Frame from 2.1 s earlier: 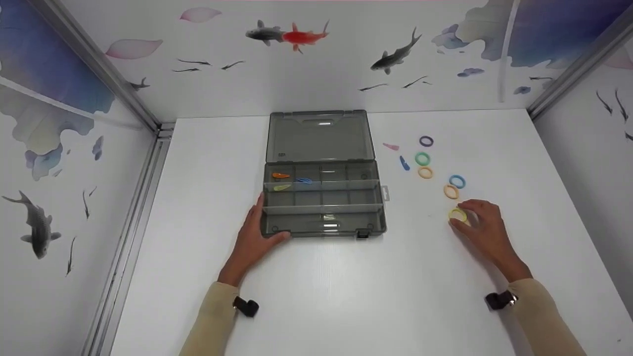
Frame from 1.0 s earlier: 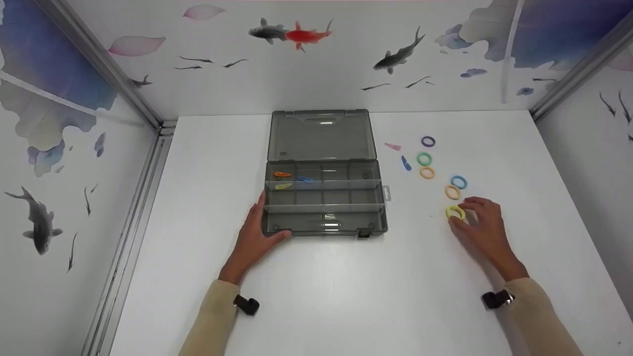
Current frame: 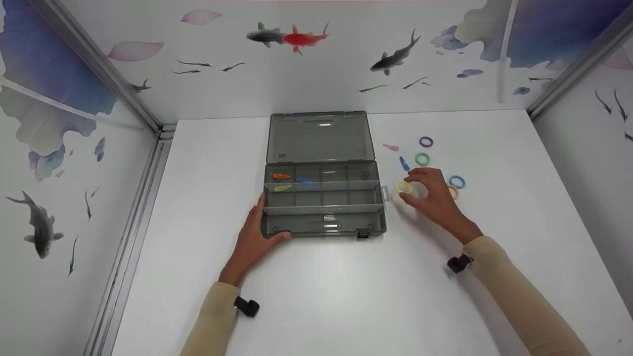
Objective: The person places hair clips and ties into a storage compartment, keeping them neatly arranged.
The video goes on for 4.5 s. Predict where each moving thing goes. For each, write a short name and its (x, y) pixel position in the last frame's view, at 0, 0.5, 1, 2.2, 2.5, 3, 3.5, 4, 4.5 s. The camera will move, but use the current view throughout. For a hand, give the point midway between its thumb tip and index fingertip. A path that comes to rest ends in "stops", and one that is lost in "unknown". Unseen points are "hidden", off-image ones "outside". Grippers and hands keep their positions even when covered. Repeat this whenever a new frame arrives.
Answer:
yellow hair tie: (404, 188) (381, 181) (352, 183) (301, 193) (294, 195) (286, 195) (283, 194) (285, 199) (284, 200)
right hand: (406, 190) (383, 184) (354, 187) (306, 195) (297, 197) (290, 196) (286, 196) (287, 196) (308, 186)

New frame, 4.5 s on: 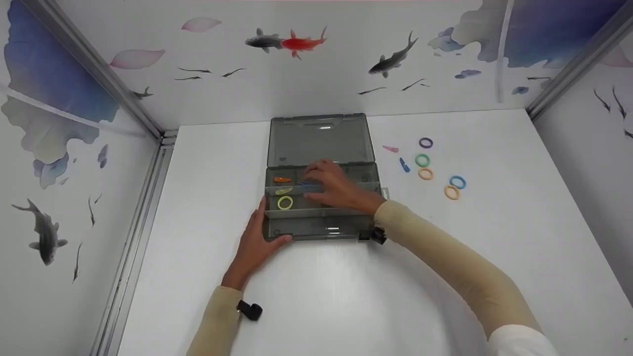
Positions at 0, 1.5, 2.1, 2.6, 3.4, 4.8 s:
orange hair tie: (452, 192) (452, 192) (452, 192) (452, 192) (452, 192) (401, 194)
right hand: (309, 189) (413, 178) (451, 184) (459, 194) (456, 196) (405, 195)

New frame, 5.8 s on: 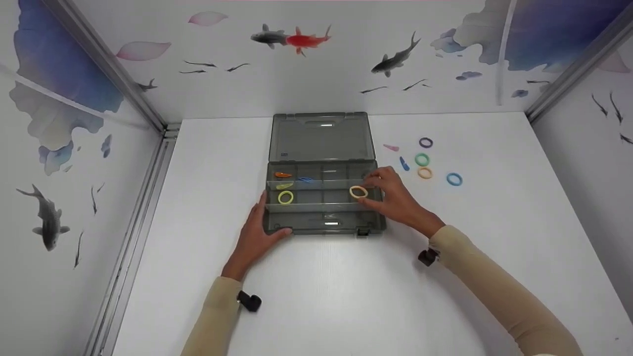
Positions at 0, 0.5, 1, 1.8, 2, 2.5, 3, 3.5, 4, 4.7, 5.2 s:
orange hair tie: (358, 192) (346, 190) (333, 192) (312, 190) (308, 191) (302, 193) (304, 199) stops
right hand: (363, 196) (352, 195) (338, 194) (318, 193) (314, 194) (307, 197) (308, 195) (323, 190) (350, 183) (404, 173) (440, 178)

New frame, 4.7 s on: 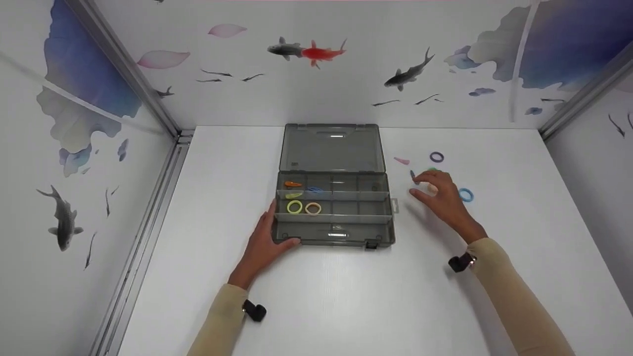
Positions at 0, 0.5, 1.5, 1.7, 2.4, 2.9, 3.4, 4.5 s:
blue hair tie: (466, 195) (466, 195) (465, 193) (465, 193) (466, 194) (466, 194) (463, 193) (425, 193)
right hand: (415, 187) (451, 193) (467, 195) (468, 195) (467, 196) (467, 197) (466, 196) (427, 196)

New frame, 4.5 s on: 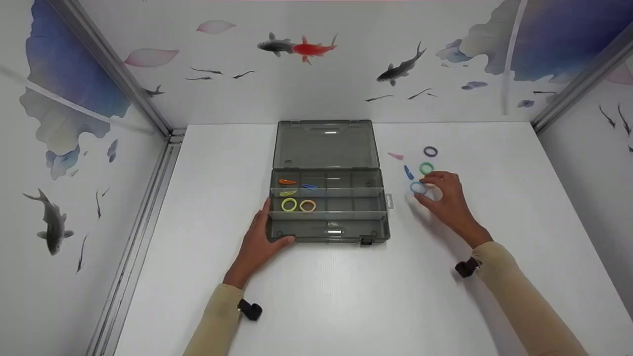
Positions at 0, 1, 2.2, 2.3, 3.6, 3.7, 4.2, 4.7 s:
blue hair tie: (418, 188) (378, 194) (348, 198) (346, 198) (329, 200) (327, 200) (325, 201) (328, 206)
right hand: (421, 191) (381, 197) (351, 202) (349, 201) (332, 202) stops

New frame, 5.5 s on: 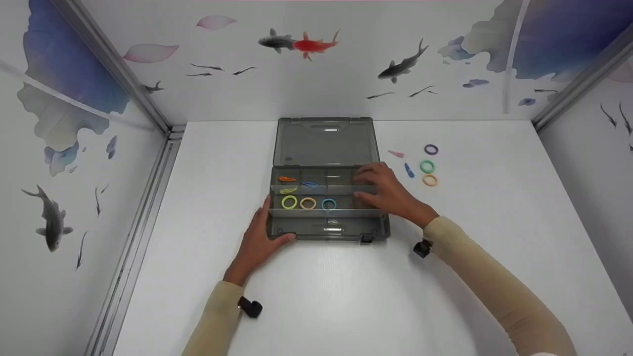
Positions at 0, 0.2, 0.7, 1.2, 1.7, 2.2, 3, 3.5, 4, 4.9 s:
right hand: (359, 190) (366, 188) (385, 187) (410, 186) (432, 185) (437, 183) (434, 183) (435, 182) (435, 182) (426, 185)

